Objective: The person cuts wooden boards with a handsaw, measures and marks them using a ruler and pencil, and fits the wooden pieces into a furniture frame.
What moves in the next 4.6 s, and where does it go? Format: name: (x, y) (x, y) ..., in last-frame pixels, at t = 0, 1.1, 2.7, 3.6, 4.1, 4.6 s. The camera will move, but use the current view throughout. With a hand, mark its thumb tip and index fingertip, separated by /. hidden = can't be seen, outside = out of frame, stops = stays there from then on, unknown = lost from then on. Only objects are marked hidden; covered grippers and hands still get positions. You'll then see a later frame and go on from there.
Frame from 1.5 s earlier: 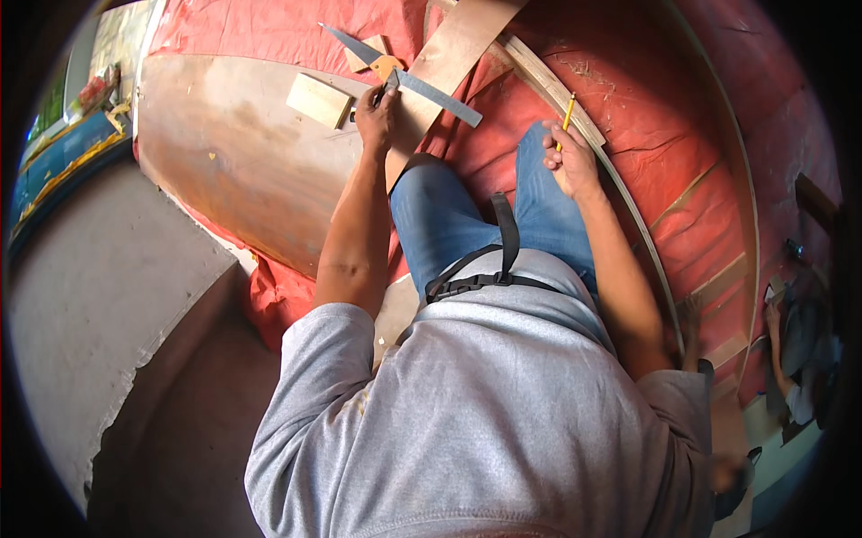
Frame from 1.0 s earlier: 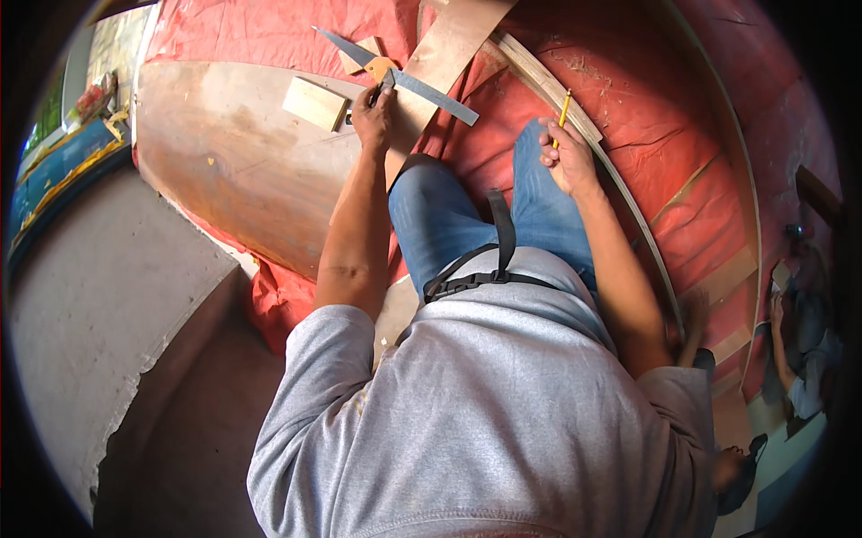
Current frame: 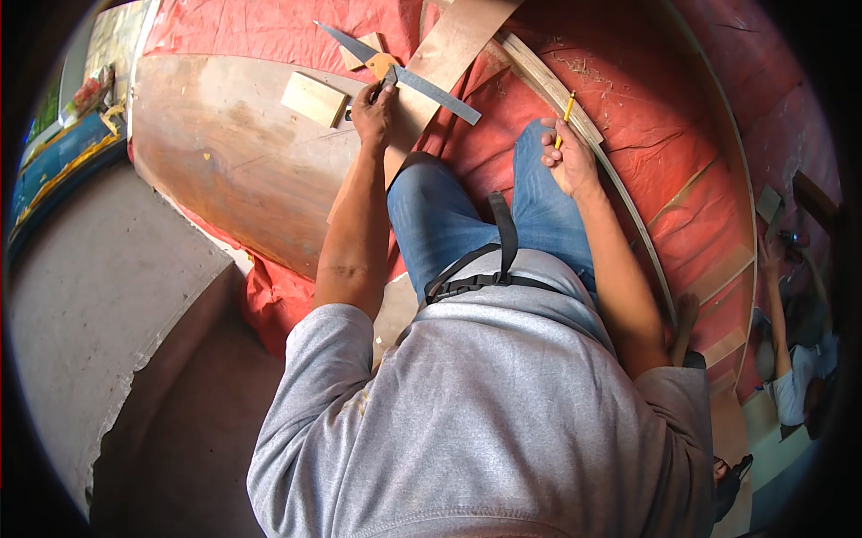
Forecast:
handsaw with orange wooden handle: (368, 55) (368, 55) (367, 54) (440, 34) (471, 28) (411, 4)
metal try square: (423, 87) (423, 86) (283, 148) stops
yellow pencil: (566, 120) (439, 61) (301, 166) stops
long plywood strip: (462, 34) (462, 34) (462, 34) outside outside outside
left hand: (391, 80)/(380, 79) (398, 83)/(386, 82) (387, 60)/(365, 66) (397, 59)/(390, 64) (400, 32)/(392, 48) (405, 8)/(408, 28)
right hand: (559, 118)/(545, 117) (432, 54)/(425, 54) (573, 161)/(567, 156) (478, 63)/(472, 28) (531, 73)/(524, 54) (463, 28)/(463, 15)

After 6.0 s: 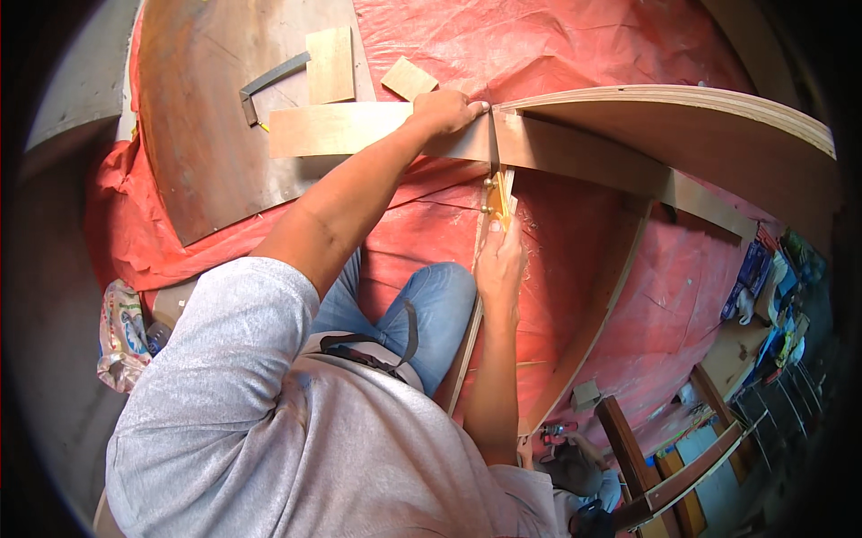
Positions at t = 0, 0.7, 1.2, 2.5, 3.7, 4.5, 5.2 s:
handsaw with orange wooden handle: (497, 168) (494, 157) (494, 140) (490, 141) (491, 115) (499, 194) (490, 123)
left hand: (489, 102)/(466, 109) (448, 147)/(463, 98) (449, 146)/(463, 97) stops
right hand: (496, 212)/(497, 207) (500, 206)/(501, 208) (499, 190)/(503, 193) (493, 182)/(500, 187) (494, 150)/(499, 159) (496, 233)/(499, 238) (489, 172)/(497, 176)

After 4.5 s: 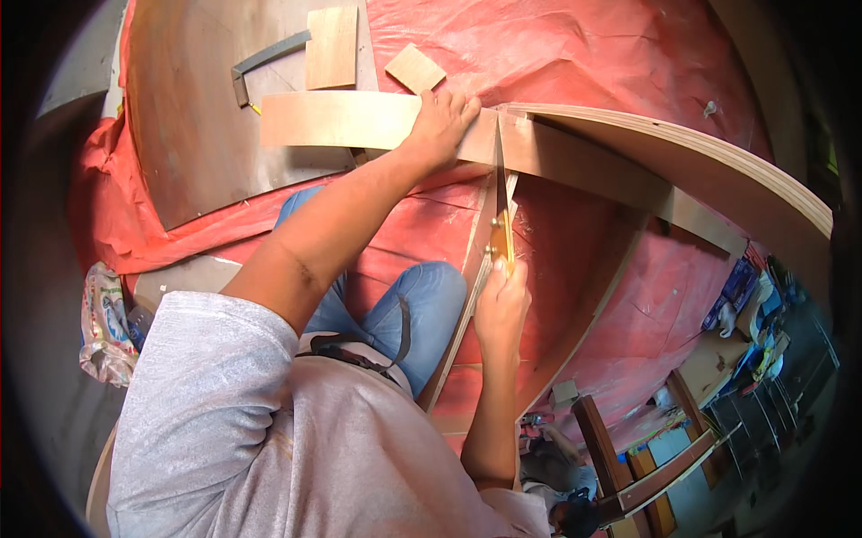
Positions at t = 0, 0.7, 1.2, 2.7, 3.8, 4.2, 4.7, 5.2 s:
handsaw with orange wooden handle: (502, 202) (500, 125) (498, 153) (498, 208) (495, 190) (497, 199) (498, 187) (498, 161)
left hand: (459, 146)/(473, 98) (458, 142)/(474, 95) (473, 156)/(471, 96) (475, 157)/(472, 97) (477, 160)/(472, 97) (474, 157)/(473, 97) (474, 156)/(473, 94) (470, 150)/(472, 96)
right hand: (497, 242)/(498, 247) (494, 177)/(501, 181) (493, 197)/(499, 201) (489, 251)/(494, 255) (488, 227)/(492, 231) (491, 246)/(496, 248) (490, 236)/(497, 235) (491, 220)/(496, 224)

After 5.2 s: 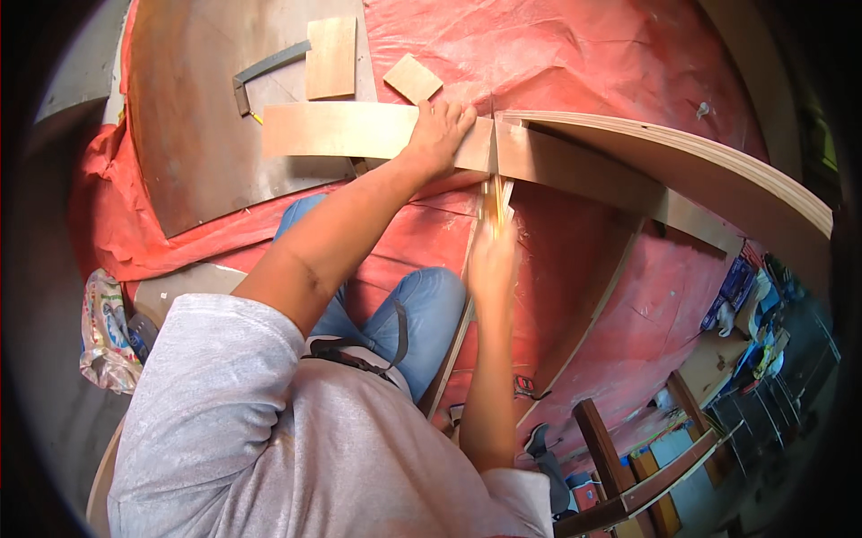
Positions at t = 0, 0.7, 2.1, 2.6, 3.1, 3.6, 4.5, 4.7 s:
handsaw with orange wooden handle: (494, 168) (492, 206) (494, 191) (494, 178) (494, 169) (493, 154) (495, 132) (496, 204)
right hand: (488, 226)/(494, 229) (483, 243)/(489, 244) (485, 241)/(493, 241) (484, 230)/(492, 233) (487, 222)/(494, 224) (491, 207)/(499, 211) (492, 173)/(498, 180) (493, 249)/(500, 253)

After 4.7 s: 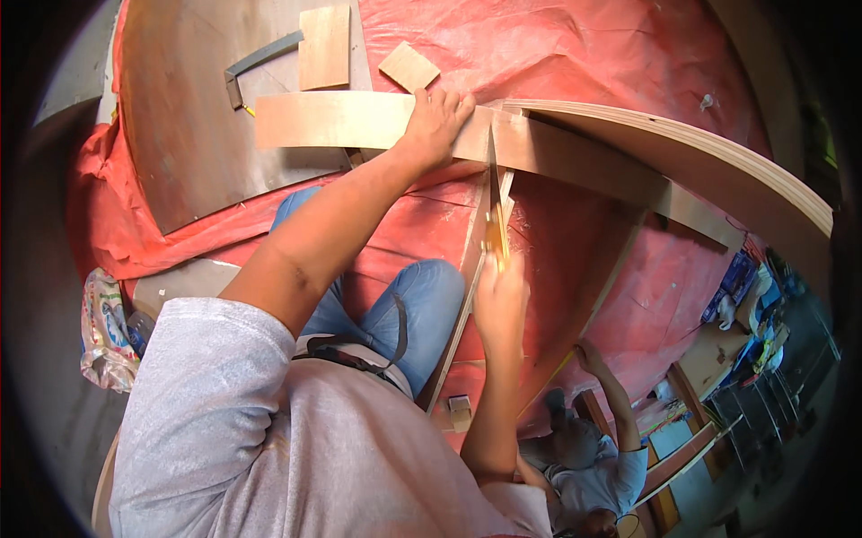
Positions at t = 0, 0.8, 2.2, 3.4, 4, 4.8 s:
handsaw with orange wooden handle: (496, 195) (494, 123) (491, 195) (488, 158) (491, 130) (484, 220)
right hand: (493, 242)/(499, 246) (492, 160)/(499, 164) (502, 223)/(491, 222) (490, 196)/(484, 201) (491, 164)/(487, 170) (487, 260)/(479, 272)

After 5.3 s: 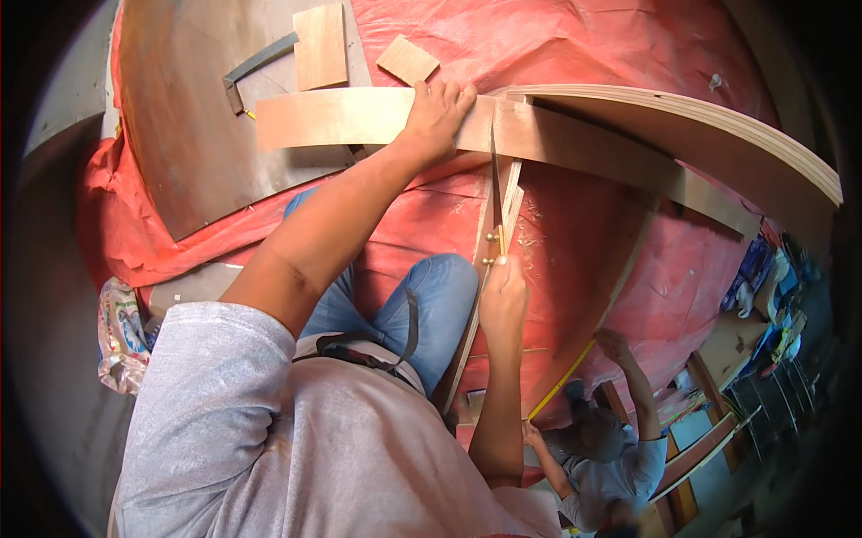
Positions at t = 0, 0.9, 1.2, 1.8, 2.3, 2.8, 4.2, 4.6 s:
handsaw with orange wooden handle: (497, 208) (494, 180) (495, 119) (494, 127) (494, 134) (494, 129) (494, 130) (488, 193)
left hand: (468, 135)/(471, 84) (476, 146)/(469, 83) (479, 150)/(470, 80) (474, 141)/(471, 82) (477, 148)/(469, 80) (480, 153)/(470, 85) (472, 144)/(471, 86) (471, 138)/(470, 85)
right hand: (496, 241)/(492, 245) (497, 224)/(493, 231) (498, 149)/(490, 159) (495, 162)/(491, 169) (494, 168)/(491, 176) (496, 166)/(493, 173) (497, 162)/(489, 170) (490, 227)/(486, 233)

